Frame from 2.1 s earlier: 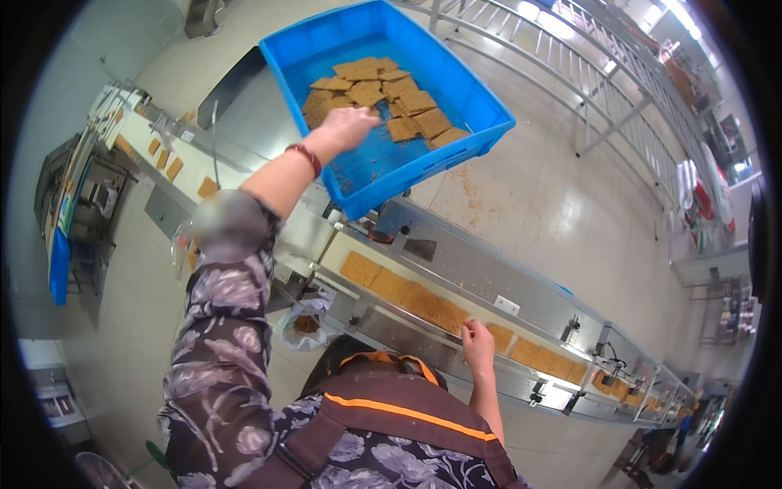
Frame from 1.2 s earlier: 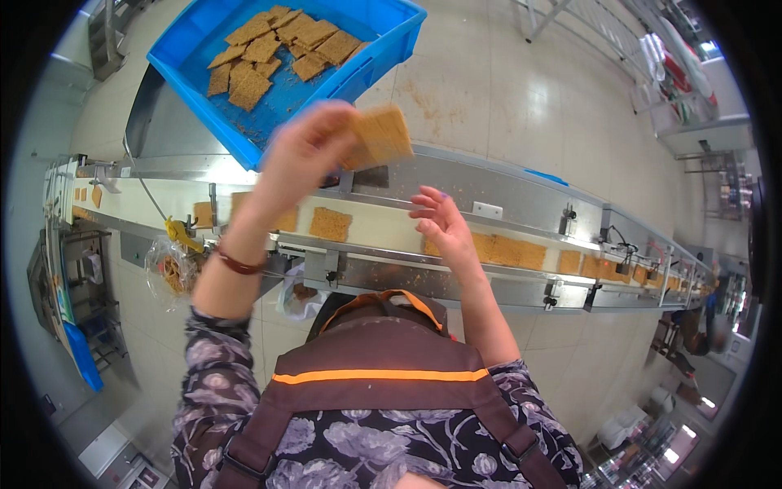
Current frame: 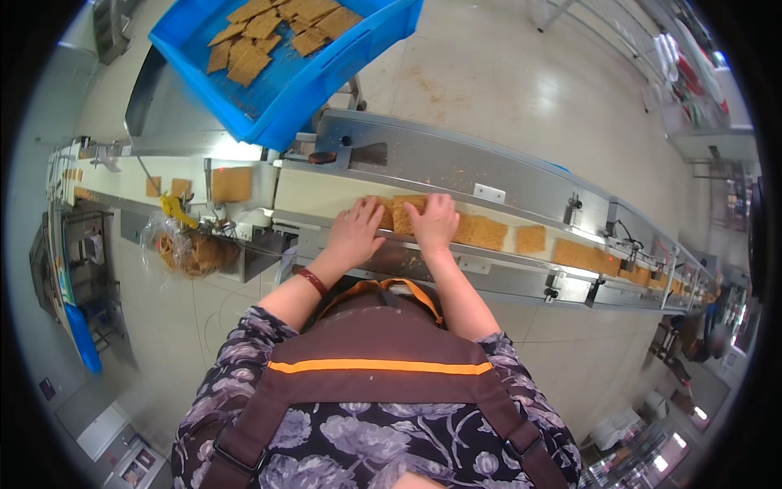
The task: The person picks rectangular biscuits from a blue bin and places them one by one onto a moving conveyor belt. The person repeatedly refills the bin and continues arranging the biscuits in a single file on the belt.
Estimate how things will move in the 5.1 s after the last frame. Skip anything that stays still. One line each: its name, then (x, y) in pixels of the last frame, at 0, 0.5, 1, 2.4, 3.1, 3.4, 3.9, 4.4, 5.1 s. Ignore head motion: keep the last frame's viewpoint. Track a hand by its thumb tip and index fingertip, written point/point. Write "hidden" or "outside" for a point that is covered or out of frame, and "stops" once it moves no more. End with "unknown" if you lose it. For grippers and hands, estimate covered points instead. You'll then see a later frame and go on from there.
rectangular biscuit: hidden hidden hidden hidden (250, 65) (257, 65) (360, 133) (354, 214) hidden
rectangular biscuit: hidden hidden hidden hidden hidden hidden (367, 151) (392, 238) hidden
left hand: (379, 238)/(379, 208) (358, 232)/(357, 206) (372, 224)/(362, 199) (423, 257)/(429, 234) (254, 69)/(229, 44) (268, 68)/(239, 38) (368, 140)/(348, 85) (333, 210)/(334, 205) (286, 77)/(301, 81)
right hand: (413, 206)/(429, 201) (488, 237)/(498, 233) (448, 214)/(462, 208) (521, 241)/(526, 240) (473, 243)/(480, 235) (460, 253)/(468, 248) (409, 197)/(411, 183) (406, 229)/(408, 228) (445, 237)/(448, 234)

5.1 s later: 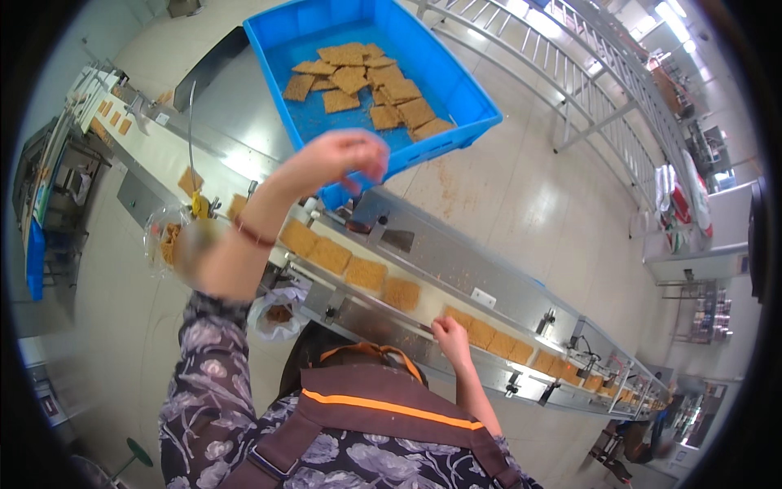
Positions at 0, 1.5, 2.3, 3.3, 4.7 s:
stack of biscuits: hidden (404, 86) (375, 88) (428, 291) (397, 313)
left hand: (377, 155)/(383, 162) (411, 86)/(381, 87) (365, 75)/(364, 76) (418, 277)/(423, 278) (385, 281)/(400, 287)
right hand: (435, 324)/(436, 322) (429, 363)/(433, 362) (431, 339)/(436, 334) (449, 270)/(451, 264) (409, 313)/(412, 301)

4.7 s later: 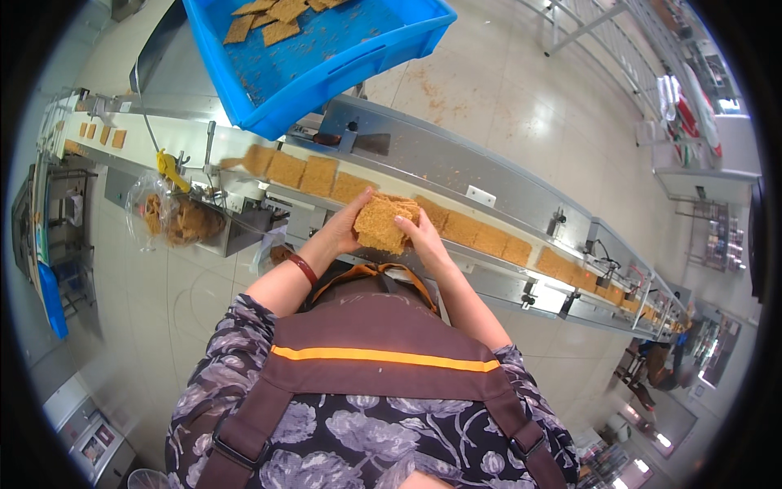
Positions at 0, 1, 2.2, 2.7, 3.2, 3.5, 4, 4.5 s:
stack of biscuits: (386, 222) (324, 232) (347, 223) (379, 227) (407, 227) (404, 232) (318, 240) (279, 217)
broken biscuit piece: hidden hidden hidden (505, 240) (549, 275) (541, 257) (369, 204) (120, 235)
left hand: (366, 189)/(387, 195) (292, 205)/(327, 213) (319, 192)/(349, 201) (357, 194)/(383, 206) (389, 194)/(413, 209) (383, 199)/(411, 213) (286, 221)/(318, 218) (254, 207)/(283, 196)
right hand: (398, 220)/(402, 208) (436, 208)/(448, 205) (496, 227)/(497, 229) (498, 239)/(514, 240) (545, 270)/(547, 279) (541, 253)/(535, 254) (298, 210)/(294, 190) (283, 208)/(289, 183)

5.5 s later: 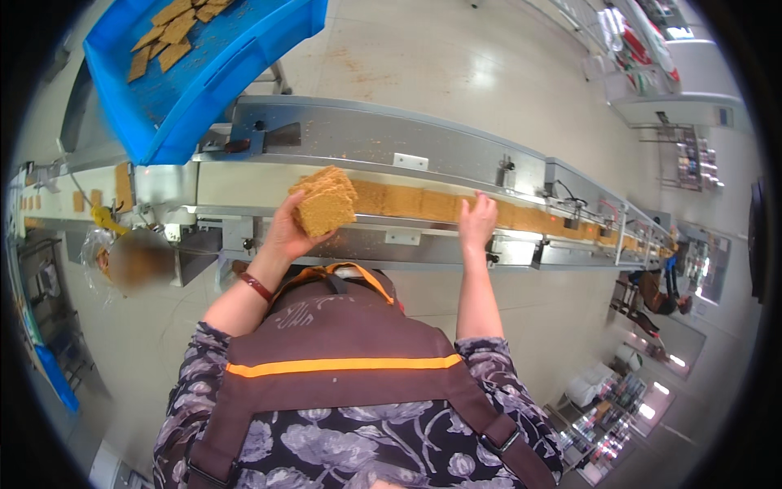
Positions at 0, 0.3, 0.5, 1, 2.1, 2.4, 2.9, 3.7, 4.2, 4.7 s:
blue plastic bin: (193, 55) (193, 55) (193, 55) (193, 55) (193, 55) (193, 55) (193, 55) (194, 28) (197, 20) (192, 33)
stack of biscuits: (324, 203) (334, 201) (301, 203) (235, 244) (203, 254) (214, 251) (293, 227) (261, 243) (263, 229) (259, 215)
rectangular biscuit: hidden (345, 208) (348, 205) (378, 201) hidden hidden hidden hidden hidden hidden
rectangular biscuit: hidden hidden hidden hidden (168, 172) (334, 184) (404, 199) hidden hidden hidden
left hand: (302, 192)/(319, 187) (318, 191)/(328, 184) (290, 200)/(297, 192) (220, 250)/(230, 237) (187, 260)/(201, 247) (198, 252)/(214, 240) (273, 218)/(290, 212) (242, 241)/(256, 230) (243, 225)/(258, 215) (239, 211)/(254, 201)
right hand: (462, 200)/(471, 195) (351, 212)/(366, 196) (362, 202)/(363, 201) (237, 207)/(242, 178) (185, 173)/(191, 161) (343, 179)/(351, 170) (356, 207)/(365, 199) (169, 124)/(187, 88) (182, 109)/(193, 81) (216, 120)/(223, 90)

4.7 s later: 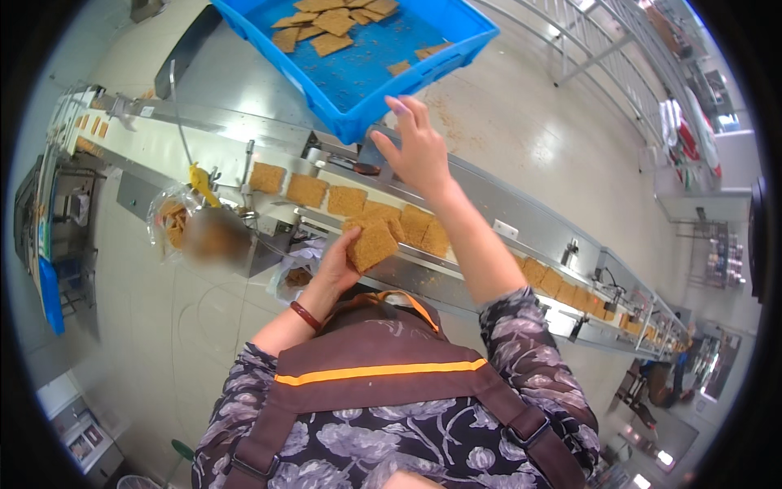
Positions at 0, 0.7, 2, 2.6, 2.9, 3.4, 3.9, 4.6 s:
stack of biscuits: (373, 238) (429, 255) (461, 266) (460, 265) (463, 261) (469, 266) (437, 251) (402, 255)
rectangular biscuit: hidden hidden hidden (461, 274) (513, 273) hidden hidden hidden
rectangular biscuit: hidden hidden hidden hidden hidden (462, 271) (458, 272) (493, 262)
left hand: (357, 229)/(368, 223) (423, 243)/(426, 243) (459, 253)/(459, 254) (457, 255)/(460, 251) (457, 255)/(458, 252) (459, 260)/(466, 257) (427, 247)/(434, 248) (386, 251)/(393, 250)
right hand: (378, 142)/(391, 117) (506, 260)/(522, 256) (561, 291)/(565, 296) (468, 277)/(481, 266) (531, 280)/(529, 277) (514, 275)/(524, 268) (473, 277)/(476, 269) (474, 270)/(492, 259)

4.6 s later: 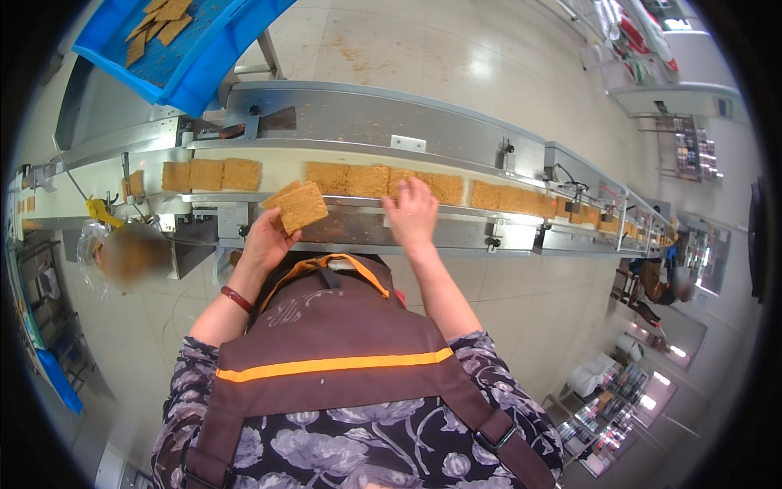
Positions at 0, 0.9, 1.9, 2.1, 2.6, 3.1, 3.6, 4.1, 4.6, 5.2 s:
stack of biscuits: (296, 207) (317, 202) (269, 213) (277, 207) (273, 201) (264, 215) (264, 218) (262, 216) (295, 211) (289, 217)
rectangular biscuit: hidden hidden hidden hidden (304, 197) (316, 175) (313, 168) hidden hidden hidden
left hand: (275, 208)/(287, 204) (300, 206)/(306, 196) (246, 215)/(260, 204) (254, 208)/(268, 196) (262, 200)/(276, 191) (242, 207)/(260, 208) (252, 215)/(255, 213) (248, 214)/(253, 214) (282, 210)/(283, 214) (276, 216)/(273, 224)
right hand: (387, 199)/(405, 182) (341, 207)/(355, 182) (324, 175)/(329, 178) (331, 178)/(342, 173) (313, 200)/(322, 179) (327, 173)/(327, 173) (317, 167)/(335, 153) (403, 172)/(410, 170) (394, 197)/(404, 185) (339, 172)/(354, 158)

